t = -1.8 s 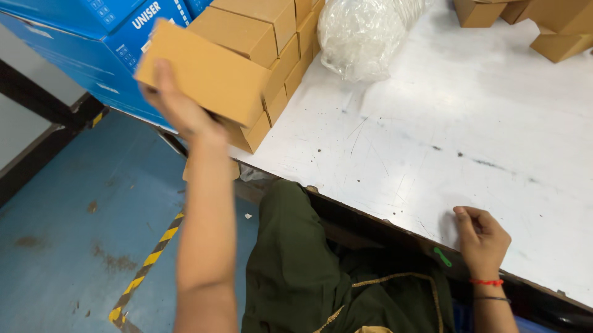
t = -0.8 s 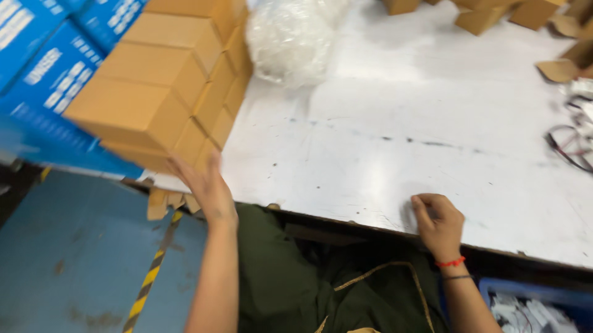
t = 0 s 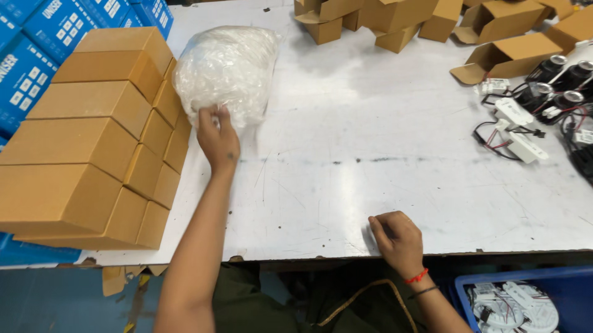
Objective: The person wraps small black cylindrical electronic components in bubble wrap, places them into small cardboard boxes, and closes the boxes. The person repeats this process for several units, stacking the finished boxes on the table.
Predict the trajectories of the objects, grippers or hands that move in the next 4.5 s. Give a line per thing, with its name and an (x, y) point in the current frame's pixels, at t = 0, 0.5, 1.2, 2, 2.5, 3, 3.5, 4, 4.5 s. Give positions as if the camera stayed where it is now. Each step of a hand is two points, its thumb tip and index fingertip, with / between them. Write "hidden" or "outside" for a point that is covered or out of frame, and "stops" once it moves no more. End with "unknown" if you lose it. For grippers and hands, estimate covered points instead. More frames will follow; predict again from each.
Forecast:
small clear plastic bag: hidden (345, 230) (344, 237) (360, 229) (321, 214) (326, 229) (317, 218) (315, 195) (315, 195)
black cylindrical spotlight with white driver: (559, 107) (559, 107) (559, 107) (559, 107) (559, 107) (559, 107) (559, 107) (559, 107) (570, 117)
left hand: (226, 111)/(223, 116) (335, 207)/(331, 207) (328, 196)/(321, 195) (340, 212)/(343, 208) (299, 188)/(289, 178) (333, 204)/(323, 194) (317, 199)/(304, 190) (319, 210)/(328, 198) (321, 216)/(328, 202)
right hand: (373, 219)/(378, 222) (359, 219)/(359, 211) (375, 222)/(371, 229) (386, 241)/(380, 248) (316, 239)/(324, 202) (321, 256)/(327, 219) (317, 246)/(323, 214) (507, 164)/(531, 151) (518, 176)/(545, 170)

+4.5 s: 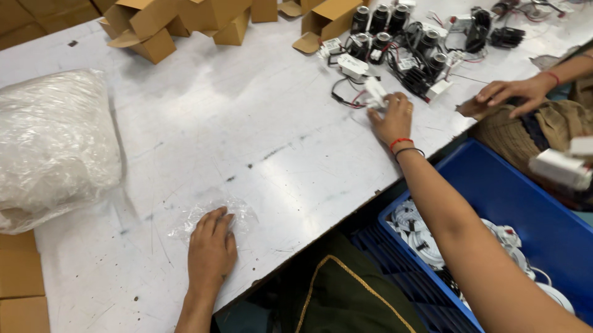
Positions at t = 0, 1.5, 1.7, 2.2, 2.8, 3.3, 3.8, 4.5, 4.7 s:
small clear plastic bag: (213, 220) (213, 220) (213, 220) (187, 228) (259, 216) (281, 294) (238, 329) outside outside
black cylindrical spotlight with white driver: (424, 76) hidden (283, 156) (233, 251) (244, 249) outside outside outside outside
left hand: (228, 234)/(229, 216) (218, 222)/(218, 202) (213, 214)/(209, 196) (234, 223)/(232, 201) (328, 267)/(326, 237) (255, 312)/(246, 266) (234, 322)/(236, 297) outside outside/(237, 318)

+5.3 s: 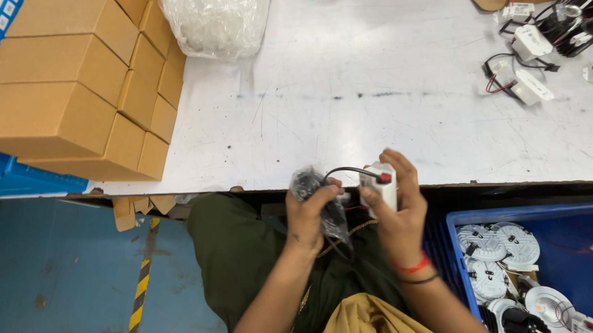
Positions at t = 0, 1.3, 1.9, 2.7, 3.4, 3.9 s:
small clear plastic bag: (317, 199) (449, 44) (423, 75) (417, 71) (418, 61) (435, 58)
black cylindrical spotlight with white driver: (313, 191) (453, 41) (427, 68) (423, 63) (424, 56) (440, 56)
left hand: (333, 188)/(324, 174) (389, 7)/outside outside outside outside outside/(357, 3)
right hand: (369, 195)/(380, 163) (437, 51)/(452, 25) (416, 81)/(424, 55) (417, 75)/(420, 52) (417, 68)/(425, 46) (428, 67)/(443, 50)

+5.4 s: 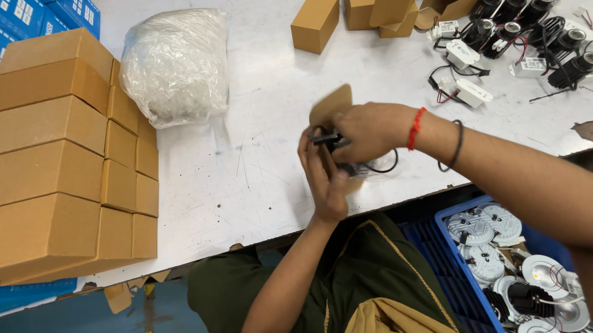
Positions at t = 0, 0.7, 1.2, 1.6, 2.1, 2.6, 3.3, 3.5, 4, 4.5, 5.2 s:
small brown cardboard box with tuck flap: (335, 148) (349, 156) (349, 158) (351, 159) (366, 169) (369, 176) (362, 180) (358, 180) (358, 176) (352, 171) (34, 317)
left hand: (342, 166)/(319, 130) (347, 169)/(318, 142) (340, 173)/(313, 143) (345, 171)/(331, 153) (360, 157)/(356, 146) (355, 158)/(352, 152) (378, 212)/(338, 152) (376, 204)/(327, 153) (375, 205)/(326, 149) (366, 200)/(325, 148) outside
right hand: (333, 156)/(346, 138) (347, 168)/(350, 162) (382, 180)/(381, 162) (348, 163)/(354, 161) (370, 192)/(375, 189) (401, 155)/(387, 138) (381, 214)/(364, 177) (380, 223)/(348, 179) (363, 190)/(350, 172) (356, 200)/(345, 179) (351, 158)/(351, 159)

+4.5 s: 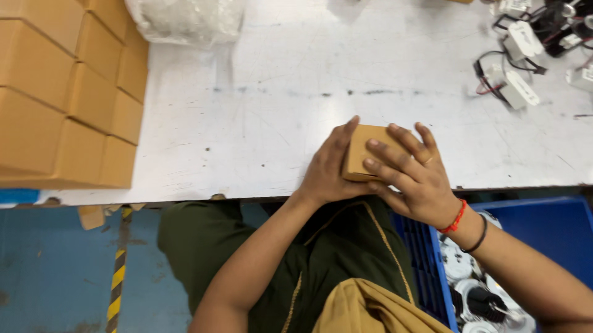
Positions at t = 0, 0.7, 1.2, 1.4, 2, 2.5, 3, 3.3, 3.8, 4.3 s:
small brown cardboard box with tuck flap: (375, 154) outside (66, 184) (70, 176) (86, 146) (63, 152) (62, 151) (51, 161) stops
left hand: (379, 188)/(353, 120) outside (13, 187)/(29, 173) (18, 181)/(32, 169) (42, 143)/(13, 151) (117, 157)/(40, 143) (109, 160)/(48, 153) (122, 154)/(63, 144) (246, 109)/(241, 104) (202, 116)/(185, 109)
right hand: (369, 186)/(366, 161) (375, 139)/(374, 139) (369, 144)/(371, 145) (369, 146)/(371, 146) (370, 148)/(373, 146) (373, 151)/(373, 150) (372, 147)/(373, 144) (369, 146)/(370, 143) (195, 53)/(185, 36) (241, 88)/(240, 81)

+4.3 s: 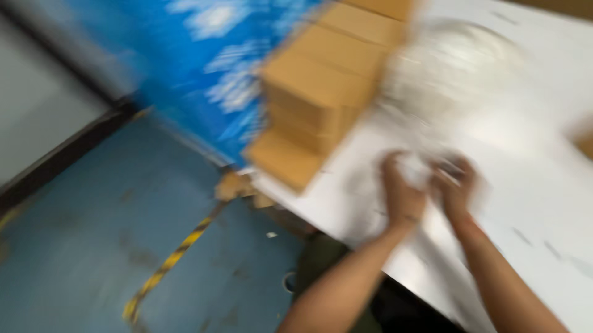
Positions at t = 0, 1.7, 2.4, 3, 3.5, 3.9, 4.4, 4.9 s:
small clear plastic bag: (428, 157) hidden (466, 277) (540, 293) (558, 296) stops
left hand: (417, 188)/(404, 174) outside/(331, 332) (516, 305)/(539, 305) (529, 317)/(533, 286) (518, 286)/(519, 277) (517, 284)/(520, 275) (508, 279)/(511, 260) (519, 266)/(523, 252)
right hand: (436, 173)/(439, 167) (430, 271)/(430, 262) (488, 298)/(497, 278) (490, 319)/(489, 300) outside outside outside outside

